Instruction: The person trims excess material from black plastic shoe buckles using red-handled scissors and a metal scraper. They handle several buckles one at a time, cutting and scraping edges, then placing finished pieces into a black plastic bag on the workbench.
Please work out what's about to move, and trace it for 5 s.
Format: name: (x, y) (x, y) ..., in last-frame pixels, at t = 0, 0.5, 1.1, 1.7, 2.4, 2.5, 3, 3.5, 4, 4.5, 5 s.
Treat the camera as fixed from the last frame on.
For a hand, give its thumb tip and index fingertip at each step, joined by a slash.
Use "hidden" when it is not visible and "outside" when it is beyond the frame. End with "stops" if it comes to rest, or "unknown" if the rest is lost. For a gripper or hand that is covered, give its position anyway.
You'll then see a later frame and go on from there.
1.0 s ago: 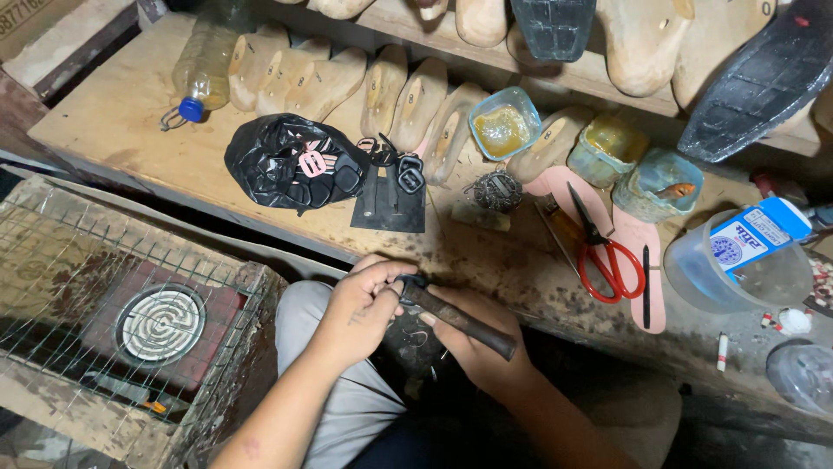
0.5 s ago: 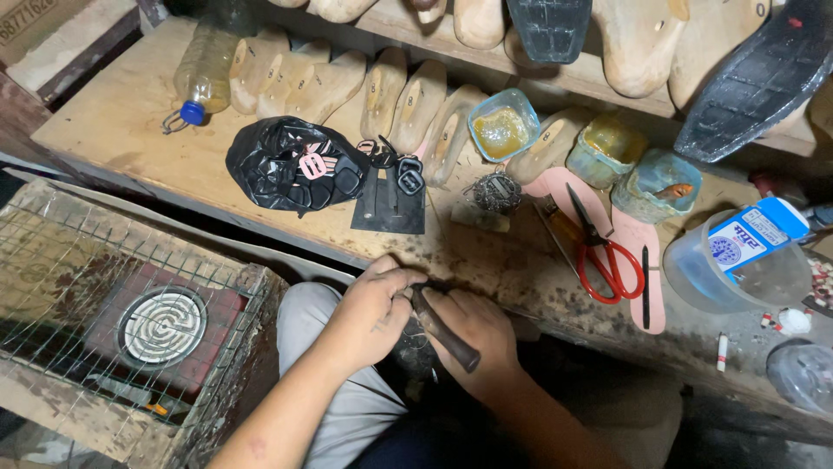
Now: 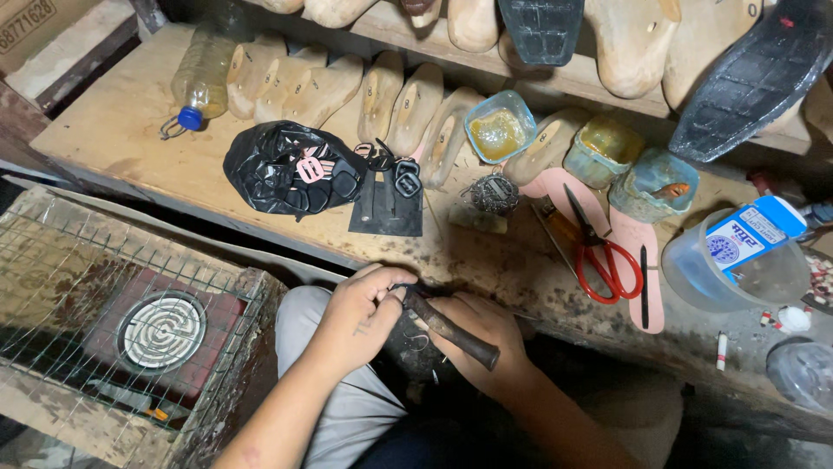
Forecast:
metal cobbler's hammer with dark handle: (446, 328) (450, 318) (465, 269) (454, 266) (445, 272) (448, 269) (442, 262) (441, 265) (432, 262) (474, 261) (522, 269)
black buckle with pink backing: (401, 289) (395, 274) (405, 255) (405, 255) (402, 255) (404, 255) (403, 256) (404, 254) (401, 261) (404, 254) (375, 225)
left hand: (393, 297)/(411, 279) (389, 280)/(391, 268) (399, 273)/(398, 268) (399, 272)/(396, 266) (395, 272)/(394, 267) (395, 271)/(394, 267) (400, 274)/(396, 268) (401, 269)/(398, 266) (400, 272)/(400, 266) (399, 268)/(398, 257) (363, 240)/(368, 231)
right hand: (428, 330)/(425, 310) (428, 326)/(439, 314) (430, 267)/(432, 245) (433, 262)/(422, 237) (431, 279)/(426, 255) (434, 273)/(425, 246) (424, 263)/(413, 244) (418, 263)/(421, 253) (413, 255)/(405, 241) (456, 263)/(464, 246) (500, 277)/(506, 247)

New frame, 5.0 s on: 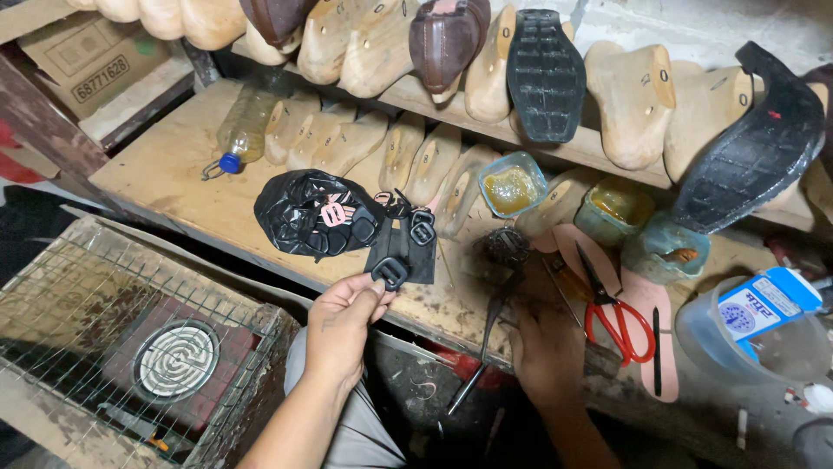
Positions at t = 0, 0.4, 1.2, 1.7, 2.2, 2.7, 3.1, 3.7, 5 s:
red-handled scissors: (608, 306) (608, 306) (608, 306) (608, 306) (608, 306) (611, 295) (457, 361) (432, 358) (413, 339)
black buckle with pink backing: (333, 214) (333, 214) (335, 214) (337, 215) (358, 273) (373, 279) (390, 289) (394, 290) (388, 294)
left hand: (377, 286)/(383, 277) (380, 286)/(382, 280) (355, 204)/(356, 193) (363, 234)/(359, 218) (357, 286)/(349, 257) (370, 285)/(369, 269) (384, 293)/(384, 279) (390, 294)/(394, 282) (385, 301)/(384, 298)
right hand: (510, 330)/(516, 301) (510, 332)/(514, 300) (508, 330)/(519, 301) (508, 329)/(518, 300) (592, 312)/(607, 308) (620, 325)/(638, 306) (457, 385)/(445, 380) (439, 366)/(424, 386) (411, 350)/(405, 366)

